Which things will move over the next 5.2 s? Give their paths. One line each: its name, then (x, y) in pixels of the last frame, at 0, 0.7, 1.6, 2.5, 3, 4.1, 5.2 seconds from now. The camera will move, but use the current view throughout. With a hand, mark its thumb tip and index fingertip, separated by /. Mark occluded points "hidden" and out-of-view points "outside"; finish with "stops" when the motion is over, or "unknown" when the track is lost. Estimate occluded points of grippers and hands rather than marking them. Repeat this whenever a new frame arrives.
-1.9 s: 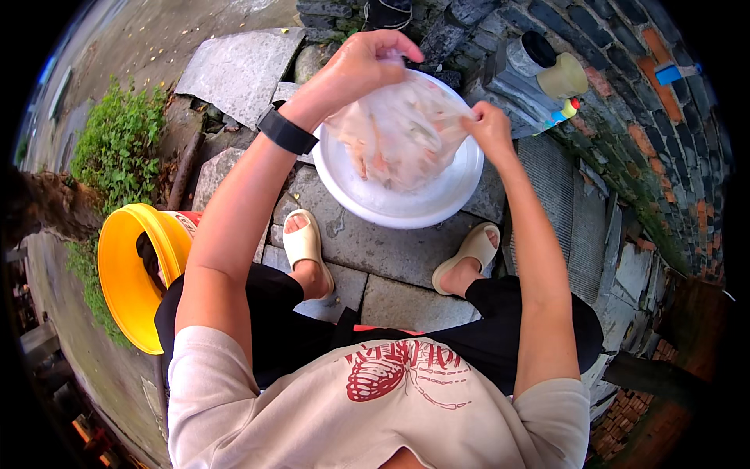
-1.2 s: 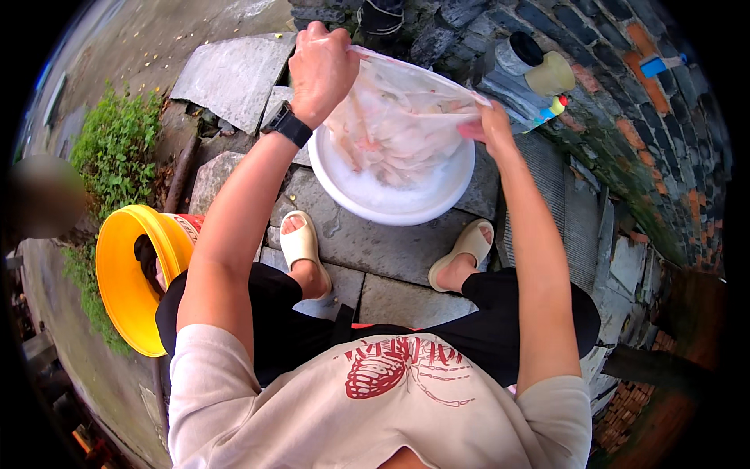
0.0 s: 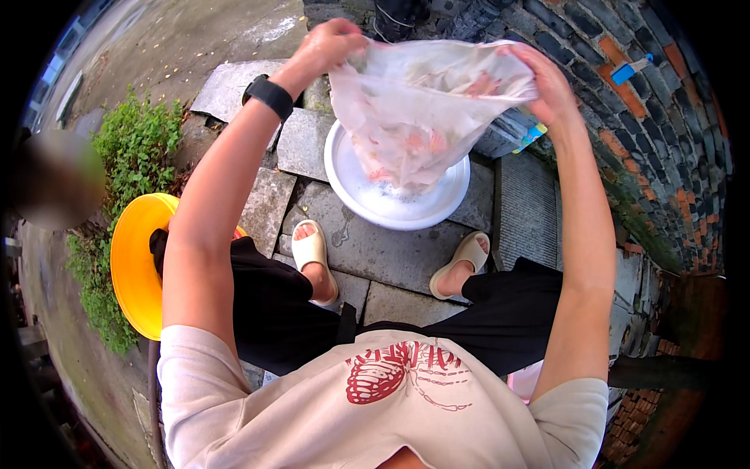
white floral garment: (416, 108) (413, 132) (406, 102) (411, 90) (420, 107) (394, 99) (403, 162)
left hand: (367, 40)/(362, 41) (421, 61)/(433, 72) (337, 9)/(340, 9) (324, 1)/(333, 7) (392, 81)/(376, 69) (344, 14)/(353, 22) (394, 105)/(407, 109)
right hand: (519, 50)/(504, 46) (464, 91)/(456, 83) (504, 84)/(490, 77) (520, 35)/(519, 46) (511, 29)/(513, 40) (502, 63)/(495, 71) (417, 113)/(413, 113)

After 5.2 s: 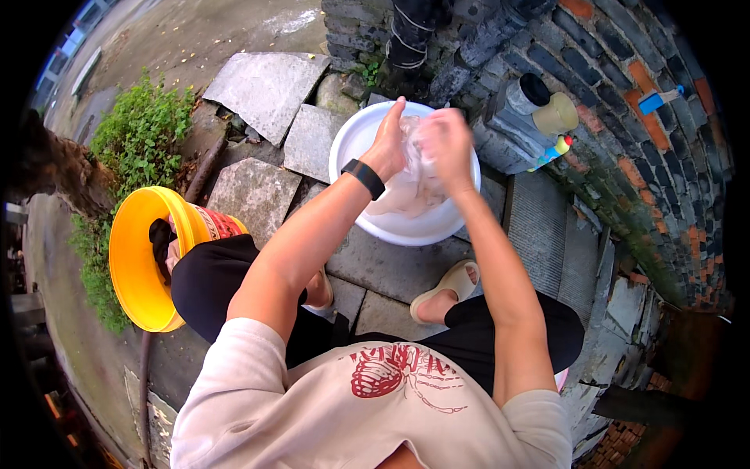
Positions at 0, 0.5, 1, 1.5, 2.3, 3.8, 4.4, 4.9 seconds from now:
white floral garment: (412, 176) (453, 188) (439, 180) (406, 179) (415, 203) (431, 202) (418, 194) (413, 201)
white plastic basin: (404, 172) (404, 172) (404, 172) (404, 172) (414, 184) (410, 189) stops
left hand: (409, 112)/(423, 119) (467, 138)/(480, 148) (421, 121)/(441, 137) (382, 99)/(389, 112) (412, 128)/(418, 141) (441, 166)/(439, 152) (415, 159)/(427, 166) (408, 185)/(405, 167)
right hand: (432, 125)/(428, 124) (462, 125)/(463, 143) (477, 127)/(467, 136) (438, 163)/(445, 162) (428, 253)/(420, 249) (479, 180)/(469, 172) (419, 149)/(425, 159) (448, 171)/(447, 162)

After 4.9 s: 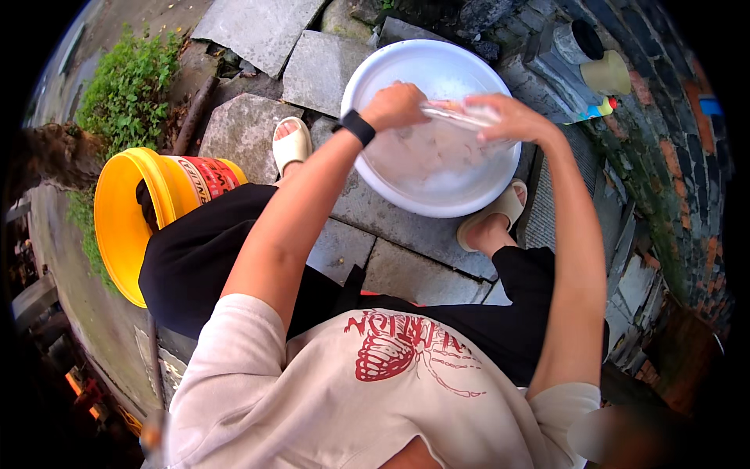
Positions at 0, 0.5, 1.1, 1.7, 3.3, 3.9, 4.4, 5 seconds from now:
white floral garment: (434, 143) (453, 127) (429, 133) (422, 158) (436, 123) (416, 146) (444, 144) (429, 164)
left hand: (428, 124)/(425, 101) (410, 82)/(424, 90) (428, 101)/(447, 108) (418, 96)/(429, 102) (421, 84)/(419, 74) (424, 103)/(434, 114) (444, 99)/(460, 110) (432, 101)/(443, 105)
right hand: (480, 113)/(479, 101) (441, 99)/(441, 92) (434, 90)/(442, 99) (436, 89)/(442, 97) (486, 103)/(482, 96) (409, 121)/(415, 119) (459, 95)/(460, 101) (430, 97)/(439, 111)

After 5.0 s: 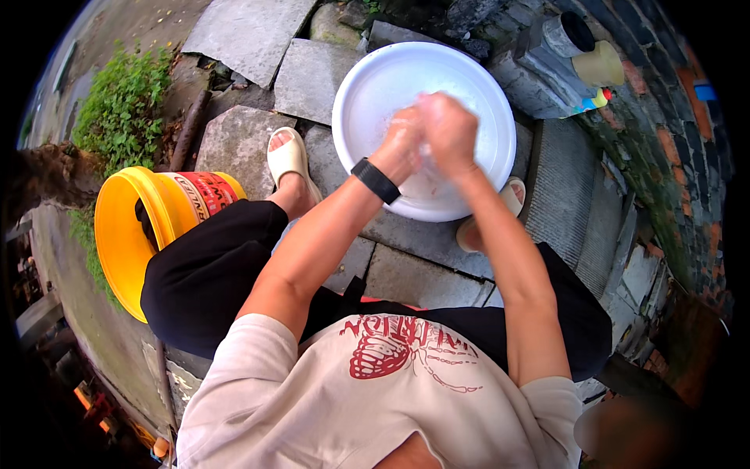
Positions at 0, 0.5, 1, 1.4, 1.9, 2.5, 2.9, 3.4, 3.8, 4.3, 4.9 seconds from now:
white floral garment: (424, 170) (421, 141) (420, 137) (397, 146) (423, 161) (419, 118) (447, 133) (426, 126) (403, 134) (432, 148) (414, 158)
left hand: (424, 105)/(435, 108) (433, 108)/(426, 100) (417, 87)/(424, 80) (413, 100)/(432, 112) (427, 111)/(434, 117) (416, 62)/(425, 59) (439, 107)/(448, 83) (414, 97)/(424, 81) (400, 104)/(414, 103) (436, 108)/(443, 119) (409, 111)/(420, 117)
right hand: (421, 102)/(431, 116) (465, 135)/(470, 122) (441, 93)/(446, 81) (403, 116)/(413, 113) (419, 98)/(426, 106) (439, 120)/(434, 108) (465, 93)/(453, 91) (475, 115)/(469, 107) (393, 125)/(396, 112) (453, 105)/(448, 103) (410, 108)/(413, 110)

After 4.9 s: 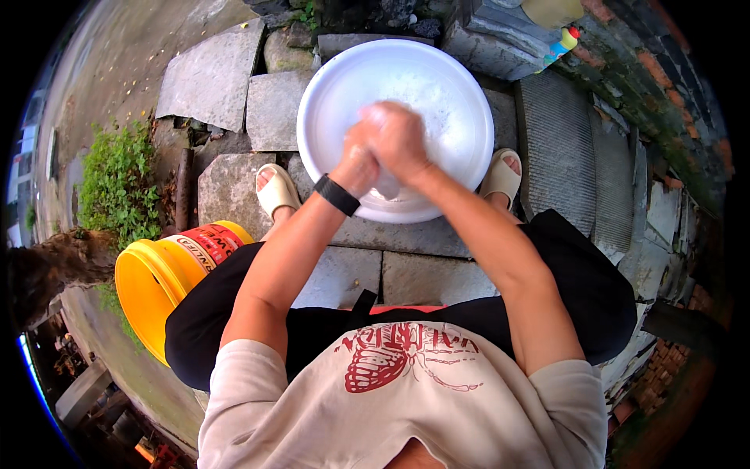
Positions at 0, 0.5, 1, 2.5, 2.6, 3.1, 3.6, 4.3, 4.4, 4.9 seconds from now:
white floral garment: (384, 164) (404, 143) (395, 139) (399, 154) (395, 160) (390, 139) (371, 113) (344, 141) (377, 147) (405, 143)
left hand: (368, 119)/(381, 120) (395, 112)/(391, 120) (365, 116)/(372, 92) (382, 110)/(396, 111) (382, 109)/(398, 113) (401, 106)/(397, 110) (312, 58)/(319, 46) (335, 106)/(364, 108) (368, 109)/(385, 117) (388, 108)/(397, 112)
right hand: (360, 119)/(367, 119) (407, 111)/(407, 103) (417, 81)/(421, 79) (380, 90)/(388, 102) (375, 93)/(383, 104) (403, 95)/(388, 63) (410, 110)/(407, 98) (335, 137)/(338, 126) (371, 113)/(373, 115) (423, 85)/(420, 94)

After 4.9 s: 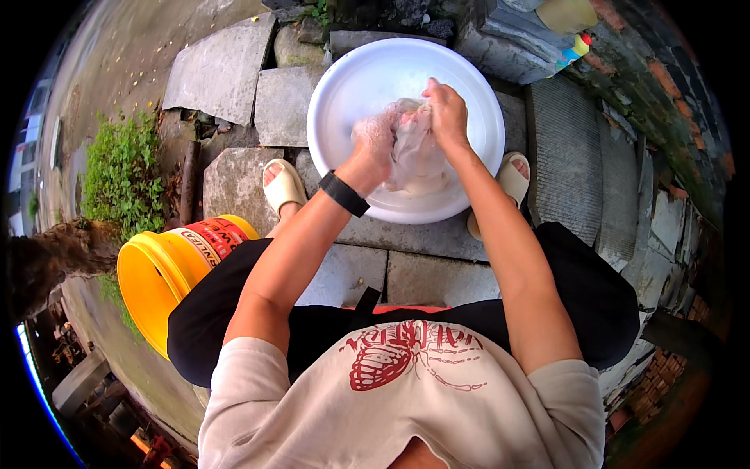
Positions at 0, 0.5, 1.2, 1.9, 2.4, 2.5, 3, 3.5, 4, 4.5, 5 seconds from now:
white floral garment: (412, 143) (395, 154) (394, 130) (369, 136) (412, 140) (414, 139) (371, 147) (385, 115) (398, 112) (401, 110) (385, 128)
left hand: (396, 108)/(405, 111) (384, 112)/(397, 118) (385, 94)/(386, 97) (373, 101)/(394, 97) (402, 105)/(418, 110) (389, 97)/(402, 97) (372, 110)/(386, 113) (382, 63)/(386, 67) (354, 67)/(329, 29) (358, 94)/(371, 76) (374, 103)/(389, 107)
right hand: (432, 85)/(429, 94) (381, 104)/(383, 103) (418, 121)/(417, 103) (363, 119)/(364, 116) (423, 79)/(427, 89) (436, 75)/(436, 77) (354, 118)/(356, 118) (407, 92)/(400, 74) (442, 75)/(425, 68) (447, 75)/(442, 62) (388, 96)/(393, 96)

